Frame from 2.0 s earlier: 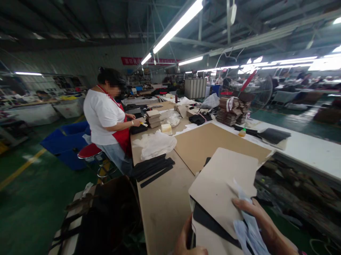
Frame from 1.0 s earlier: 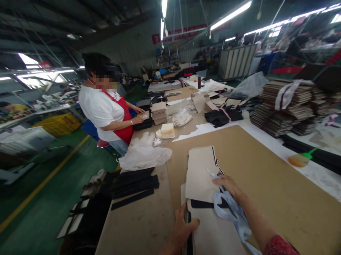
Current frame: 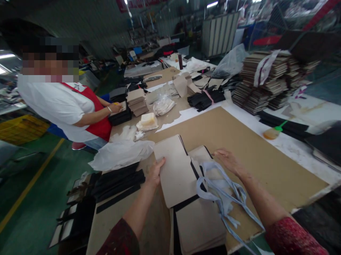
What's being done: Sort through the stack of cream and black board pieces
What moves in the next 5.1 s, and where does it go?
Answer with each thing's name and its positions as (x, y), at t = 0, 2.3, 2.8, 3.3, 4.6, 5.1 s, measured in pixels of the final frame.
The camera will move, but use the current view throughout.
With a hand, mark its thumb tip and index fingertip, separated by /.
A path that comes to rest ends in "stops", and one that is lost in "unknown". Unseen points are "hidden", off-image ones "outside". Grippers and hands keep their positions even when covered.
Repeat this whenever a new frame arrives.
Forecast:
stack of cream and black board pieces: (182, 184) (101, 250) (101, 250) (101, 250) (137, 229) (139, 231)
light blue cloth strip: (221, 195) (128, 197) hidden hidden hidden hidden
left hand: (167, 158)/(166, 158) (58, 218)/(79, 219) unknown

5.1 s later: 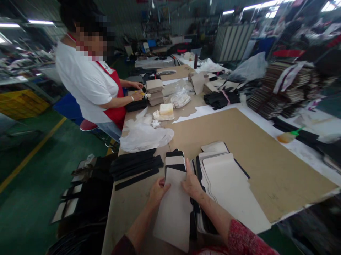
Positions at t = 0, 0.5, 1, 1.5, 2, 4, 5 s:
stack of cream and black board pieces: (176, 202) (233, 198) (234, 183) (231, 180) (231, 184) (233, 186) (237, 182)
left hand: (169, 183)/(165, 178) (197, 187)/(190, 174) (221, 191)/(198, 168) (220, 189)/(197, 169) (219, 188)/(197, 169) (213, 185)/(196, 173) (206, 175)/(198, 169)
right hand: (183, 182)/(186, 161) (234, 174)/(235, 155) (238, 161)/(236, 156) unknown

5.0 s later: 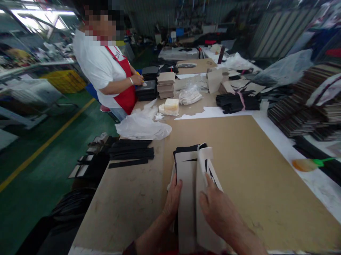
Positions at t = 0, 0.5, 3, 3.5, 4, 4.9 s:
stack of cream and black board pieces: (193, 198) (199, 196) (230, 196) (245, 198) (250, 199) (251, 199)
left hand: (180, 179)/(178, 171) (185, 189)/(177, 174) (247, 215)/(223, 182) (260, 210)/(231, 179) stops
right hand: (202, 195)/(204, 178) (207, 149)/(205, 147) (235, 198)/(227, 192) (255, 191)/(241, 185) (263, 191)/(246, 184) (264, 193)/(251, 180)

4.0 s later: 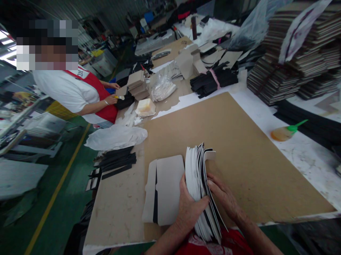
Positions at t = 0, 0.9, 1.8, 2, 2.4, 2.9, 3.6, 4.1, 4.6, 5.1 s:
left hand: (206, 197)/(187, 174) (207, 197)/(188, 174) (205, 190)/(187, 173) (206, 190)/(187, 172) (205, 192)/(187, 172) (207, 195)/(186, 174) (198, 185)/(186, 173) stops
right hand: (208, 181)/(204, 174) (216, 181)/(209, 169) (205, 183)/(202, 180) (205, 182)/(201, 179) (213, 183)/(205, 172) (206, 181)/(204, 182) (210, 186)/(200, 181) (204, 182)/(199, 180) (202, 182)/(200, 184) (201, 181)/(198, 184)

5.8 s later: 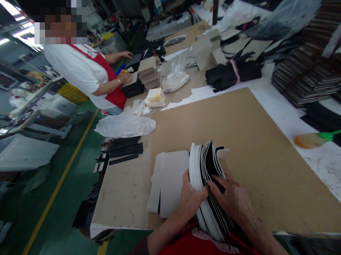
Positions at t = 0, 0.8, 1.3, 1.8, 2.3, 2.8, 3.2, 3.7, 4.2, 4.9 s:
right hand: (211, 182)/(211, 179) (213, 180)/(212, 177) (219, 180)/(213, 167) (211, 180)/(211, 179) (217, 180)/(209, 168) (217, 182)/(206, 179) (217, 182)/(207, 178) (210, 180)/(207, 175) (211, 180)/(207, 174) (207, 179)/(205, 178)

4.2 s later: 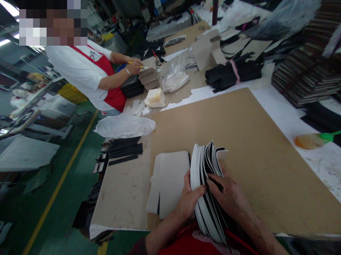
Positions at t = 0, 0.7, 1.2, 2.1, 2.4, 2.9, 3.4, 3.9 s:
stack of cream and black board pieces: (206, 190) (206, 190) (206, 190) (207, 189) (210, 191) (210, 192) (210, 193) (213, 193)
left hand: (205, 187)/(194, 171) (206, 187)/(194, 171) (206, 187)/(194, 171) (207, 188)/(194, 170) (213, 193)/(195, 170) (214, 198)/(194, 170) (204, 190)/(194, 169) (206, 190)/(194, 171)
right hand: (210, 181)/(207, 175) (206, 180)/(204, 179) (208, 179)/(205, 178) (211, 181)/(204, 177) (206, 182)/(207, 179) (209, 182)/(209, 179) (217, 184)/(209, 175) (212, 181)/(209, 181)

